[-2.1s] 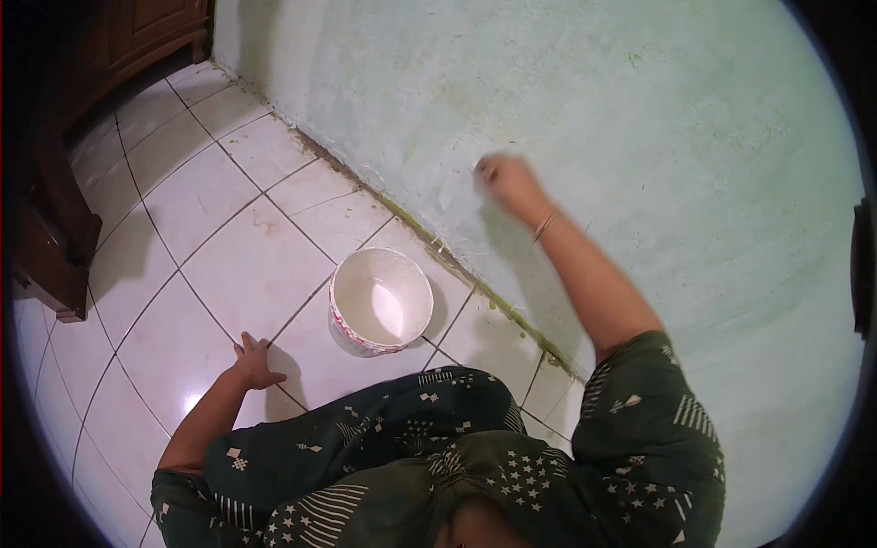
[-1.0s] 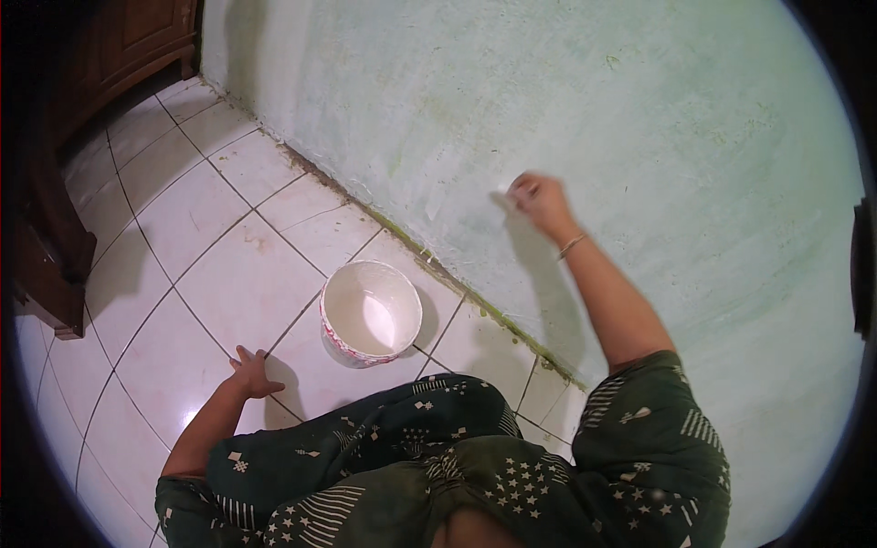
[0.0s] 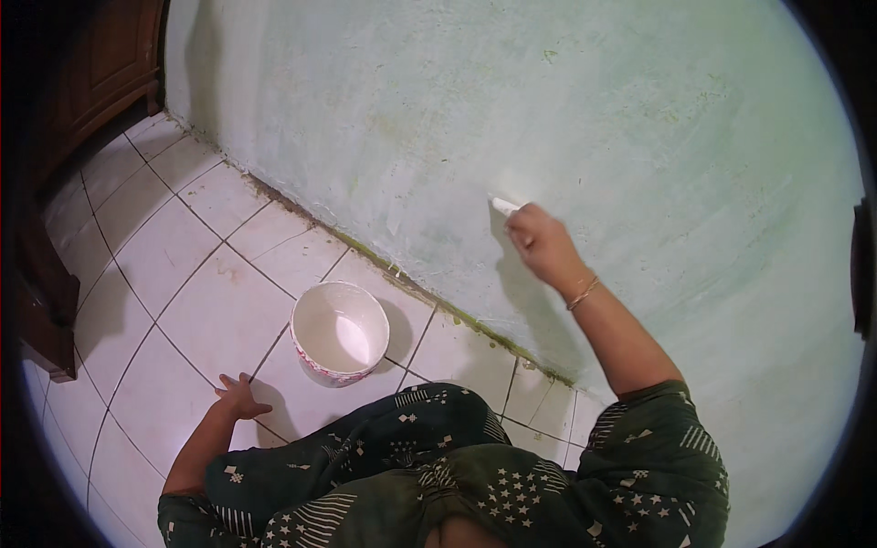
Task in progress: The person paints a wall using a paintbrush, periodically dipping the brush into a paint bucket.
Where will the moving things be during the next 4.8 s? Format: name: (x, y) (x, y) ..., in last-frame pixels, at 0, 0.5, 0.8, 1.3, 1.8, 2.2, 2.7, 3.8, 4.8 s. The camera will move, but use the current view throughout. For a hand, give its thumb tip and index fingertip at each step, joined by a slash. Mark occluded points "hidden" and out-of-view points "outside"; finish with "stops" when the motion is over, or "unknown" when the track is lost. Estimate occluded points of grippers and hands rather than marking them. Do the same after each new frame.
white paintbrush: (507, 208) (658, 55) (512, 239) (691, 47) (538, 208) (648, 68) (520, 155) (530, 66) (421, 176)
right hand: (519, 226)/(517, 221) (633, 89)/(638, 78) (520, 266)/(517, 260) (675, 80)/(676, 64) (556, 236)/(550, 226) (616, 106)/(616, 89) (541, 188)/(532, 182) (534, 51)/(534, 46) (419, 162)/(422, 159)

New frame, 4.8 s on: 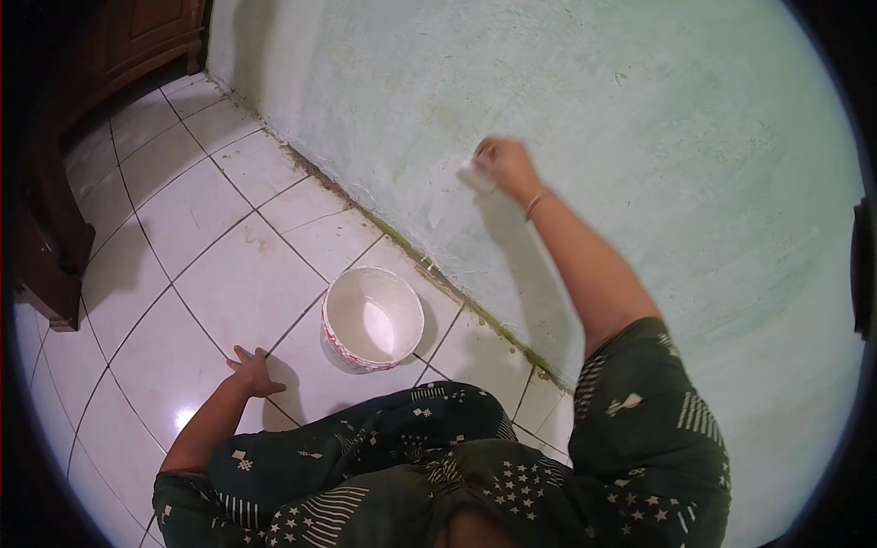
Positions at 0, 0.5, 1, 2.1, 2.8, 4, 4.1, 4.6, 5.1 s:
white paintbrush: (477, 174) (461, 188) (446, 200) (483, 190) (593, 70) (450, 158) (475, 120) hidden hidden
left hand: (285, 391)/(255, 352) (290, 395)/(251, 349) (286, 393)/(254, 352) (285, 397)/(250, 352) (288, 396)/(250, 351) (295, 412)/(253, 350) (296, 413)/(252, 352) stops
right hand: (478, 160)/(480, 158) outside (421, 220)/(423, 217) (462, 234)/(462, 226) (593, 75)/(596, 71) (456, 161)/(457, 158) (473, 135)/(473, 131) (419, 208)/(417, 206) (402, 211)/(400, 209)

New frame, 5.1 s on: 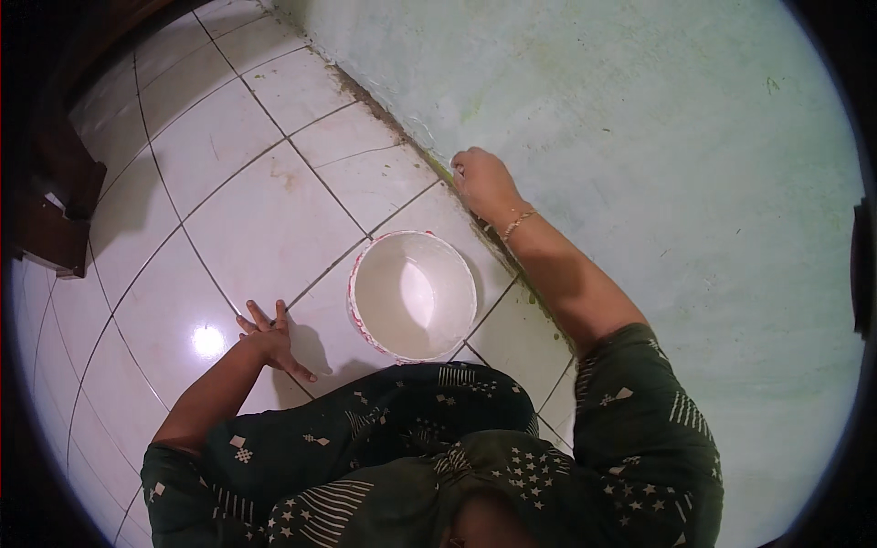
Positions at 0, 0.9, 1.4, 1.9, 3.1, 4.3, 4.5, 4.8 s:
white paintbrush: hidden (550, 54) (478, 93) outside hidden outside (613, 73) (490, 178)
right hand: (465, 162)/(462, 158) (500, 101)/(503, 100) (491, 85)/(488, 84) outside unknown

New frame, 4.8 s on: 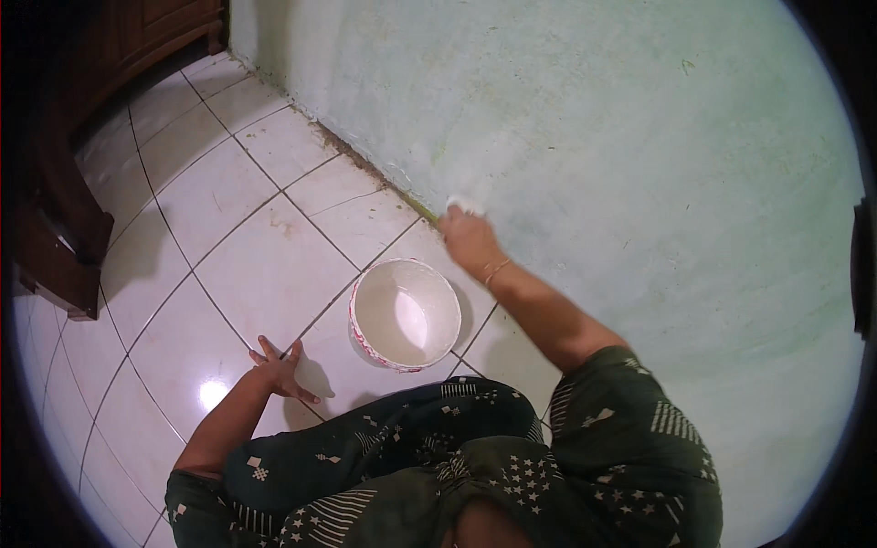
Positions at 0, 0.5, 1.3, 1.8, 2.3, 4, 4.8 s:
white paintbrush: (463, 207) (564, 248) (590, 324) (591, 340) (575, 330) (477, 288) (489, 319)
white paint bucket with red print: (404, 315) (404, 315) (397, 314) (447, 314) (467, 315) stops
left hand: (320, 409)/(291, 342) (310, 316)/(294, 311) (333, 287)/(338, 293) (397, 282)/(396, 288) (370, 298)/(351, 292) (292, 344)/(284, 345) (300, 338)/(292, 339)
right hand: (451, 229)/(452, 228) (565, 275)/(568, 269) (608, 329)/(604, 326) (612, 346)/(605, 343) (608, 341)/(594, 335) (494, 278)/(490, 275) (516, 344)/(516, 333)

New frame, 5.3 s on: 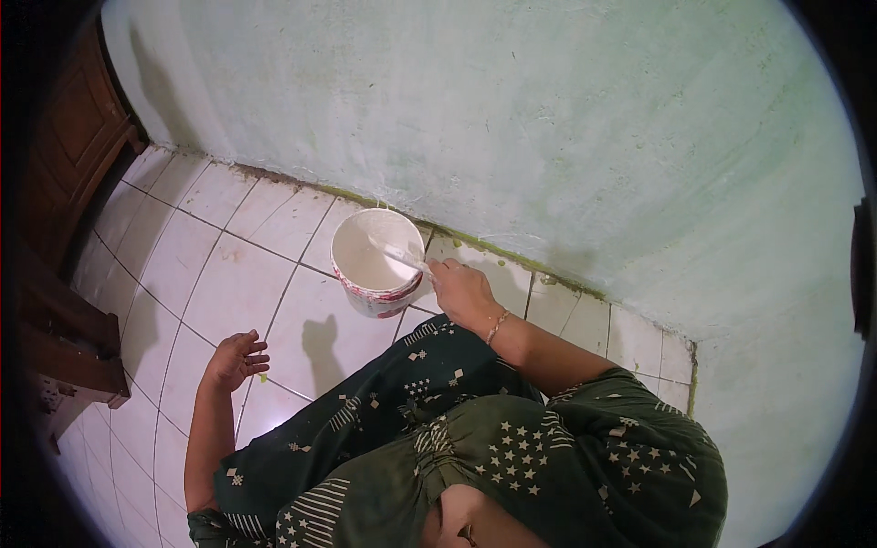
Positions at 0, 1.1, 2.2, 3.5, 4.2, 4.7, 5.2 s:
white paintbrush: (399, 255) (438, 225) (572, 155) (410, 170) (392, 130) (376, 178) (381, 155)
right hand: (436, 279)/(432, 263) (445, 268)/(453, 265) (558, 181)/(549, 188) (424, 164)/(429, 167) (399, 131)/(407, 131) (382, 175)/(389, 176) (398, 159)/(406, 160)

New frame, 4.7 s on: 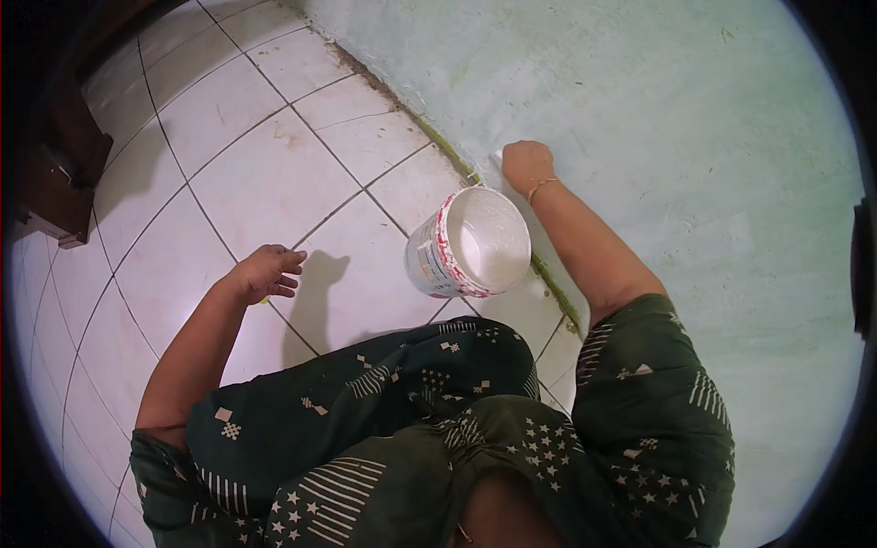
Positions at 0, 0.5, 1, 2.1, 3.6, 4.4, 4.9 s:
white paintbrush: (497, 156) (537, 147) (658, 124) (628, 274) (809, 239) (755, 183) (635, 205)
right hand: (508, 158)/(510, 162) (554, 164)/(556, 169) (683, 156)/(678, 148) (639, 285)/(640, 282) (785, 263)/(787, 264) (757, 202)/(758, 210) (606, 236)/(614, 236)

